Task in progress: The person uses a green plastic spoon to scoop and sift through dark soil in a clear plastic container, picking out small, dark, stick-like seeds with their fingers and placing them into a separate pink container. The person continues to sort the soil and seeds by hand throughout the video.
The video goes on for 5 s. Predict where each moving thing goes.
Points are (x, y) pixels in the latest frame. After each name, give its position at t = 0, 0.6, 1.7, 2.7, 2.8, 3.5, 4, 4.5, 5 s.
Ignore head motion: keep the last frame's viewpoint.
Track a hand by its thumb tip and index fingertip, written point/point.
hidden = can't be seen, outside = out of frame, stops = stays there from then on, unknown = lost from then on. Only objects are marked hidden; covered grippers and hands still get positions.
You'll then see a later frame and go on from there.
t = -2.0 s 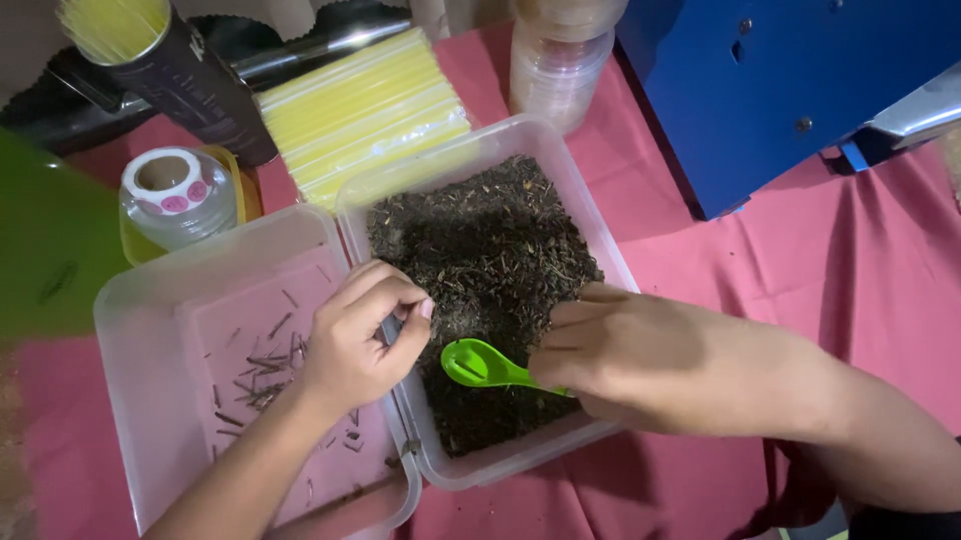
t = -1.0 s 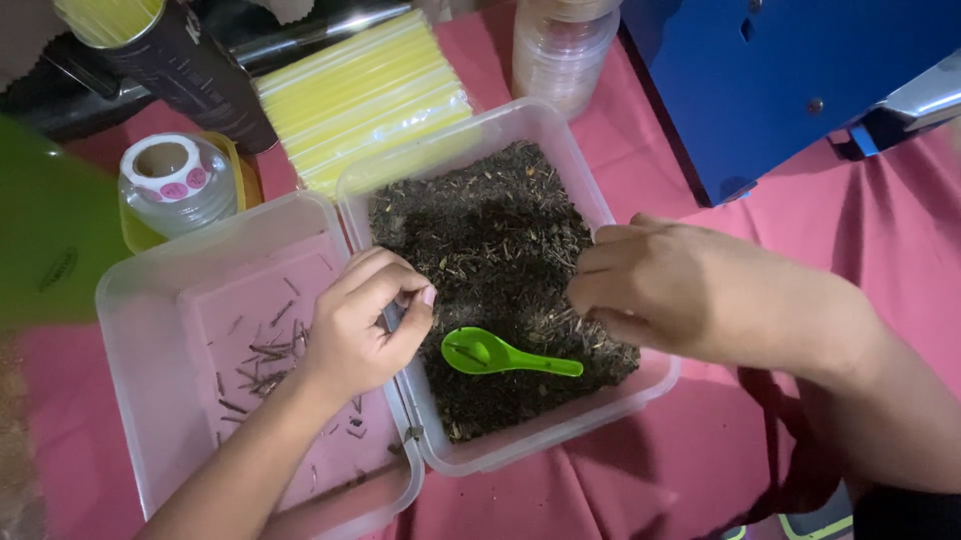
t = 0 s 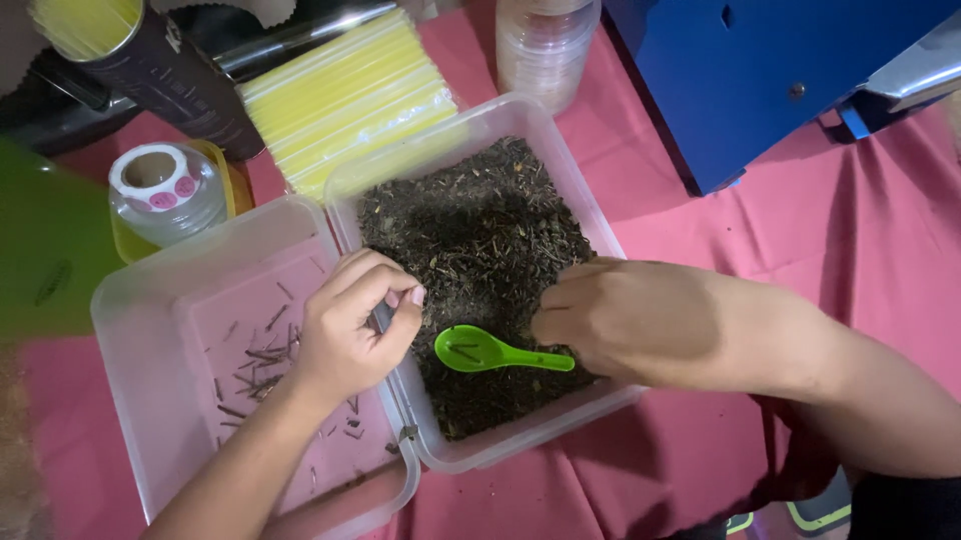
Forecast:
right hand: (571, 357)/(574, 362) (561, 368)/(570, 375) (566, 347)/(576, 352) (572, 341)/(574, 348) (574, 338)/(572, 344) (597, 309)/(620, 336) (567, 349)/(589, 350) (566, 381)/(581, 373) (567, 386)/(580, 373)

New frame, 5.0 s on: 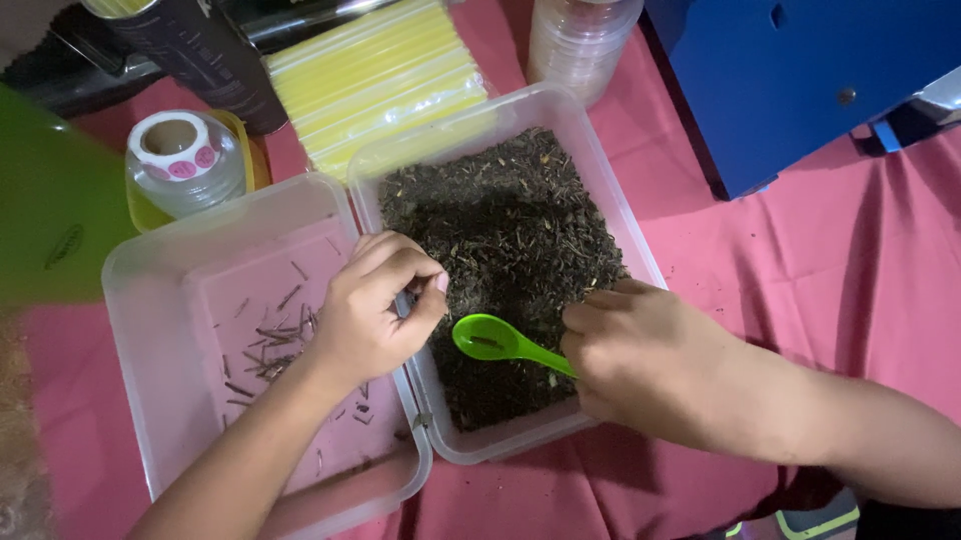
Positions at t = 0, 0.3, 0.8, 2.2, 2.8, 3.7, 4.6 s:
right hand: (585, 383)/(599, 371) (578, 347)/(609, 367) (540, 349)/(526, 357) (634, 294)/(658, 314) (588, 313)/(592, 309) (622, 348)/(640, 380) (616, 372)/(616, 389)

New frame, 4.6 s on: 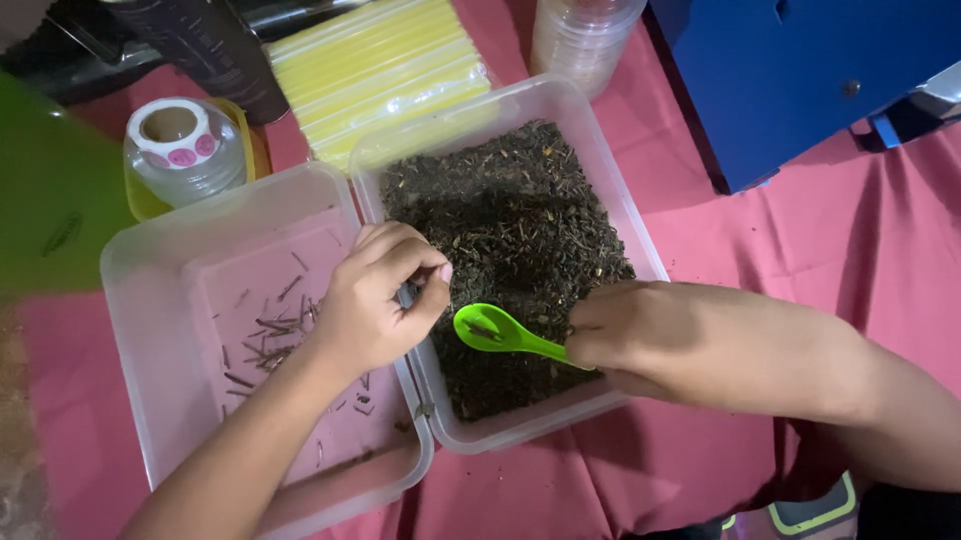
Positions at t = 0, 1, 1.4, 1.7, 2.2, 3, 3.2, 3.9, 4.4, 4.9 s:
left hand: (441, 270)/(442, 278) (443, 263)/(440, 280) (446, 262)/(443, 276) (448, 263)/(442, 278) (446, 265)/(442, 278) (445, 205)/(440, 220) (445, 208)/(439, 222) (438, 214)/(435, 236) (447, 211)/(436, 227) (446, 205)/(433, 233)
right hand: (618, 364)/(619, 380) (509, 275)/(514, 265) (502, 269)/(511, 263) (502, 280)/(491, 257) (506, 287)/(501, 274) (591, 335)/(613, 341) (602, 371)/(617, 362) (585, 364)/(623, 365) (531, 227)/(542, 216) (514, 235)/(511, 220)

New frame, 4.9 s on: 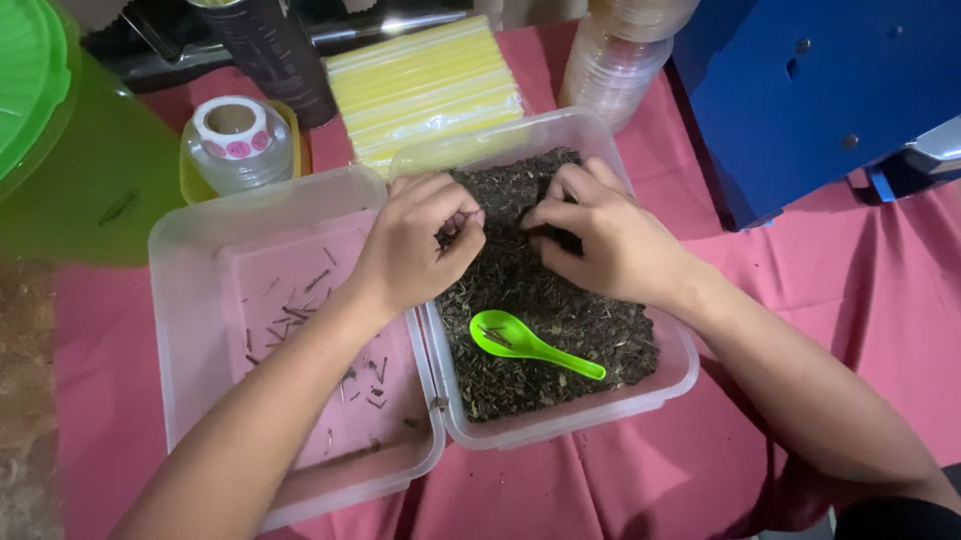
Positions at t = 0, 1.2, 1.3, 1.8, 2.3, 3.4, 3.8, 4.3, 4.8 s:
right hand: (539, 246)/(538, 231) (605, 360)/(613, 373) (591, 363)/(606, 367) (559, 272)/(560, 273) (546, 248)/(547, 239) (606, 360)/(635, 369) (584, 346)/(626, 340) (556, 234)/(555, 221) (570, 209)/(572, 205)

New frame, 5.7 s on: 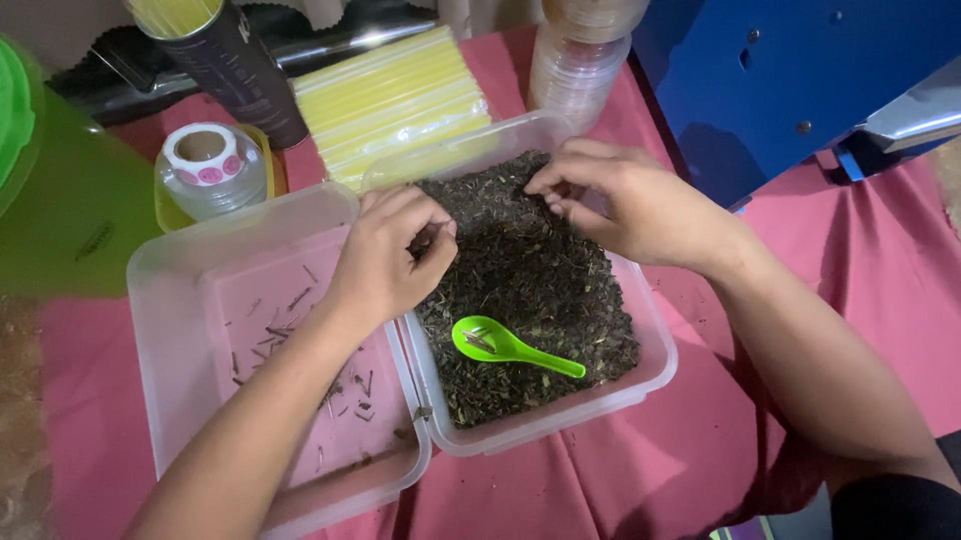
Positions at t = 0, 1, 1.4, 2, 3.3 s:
right hand: (552, 210)/(541, 205) (549, 229)/(554, 222) (549, 221)/(556, 217) (578, 247)/(572, 250) (568, 360)/(580, 365)

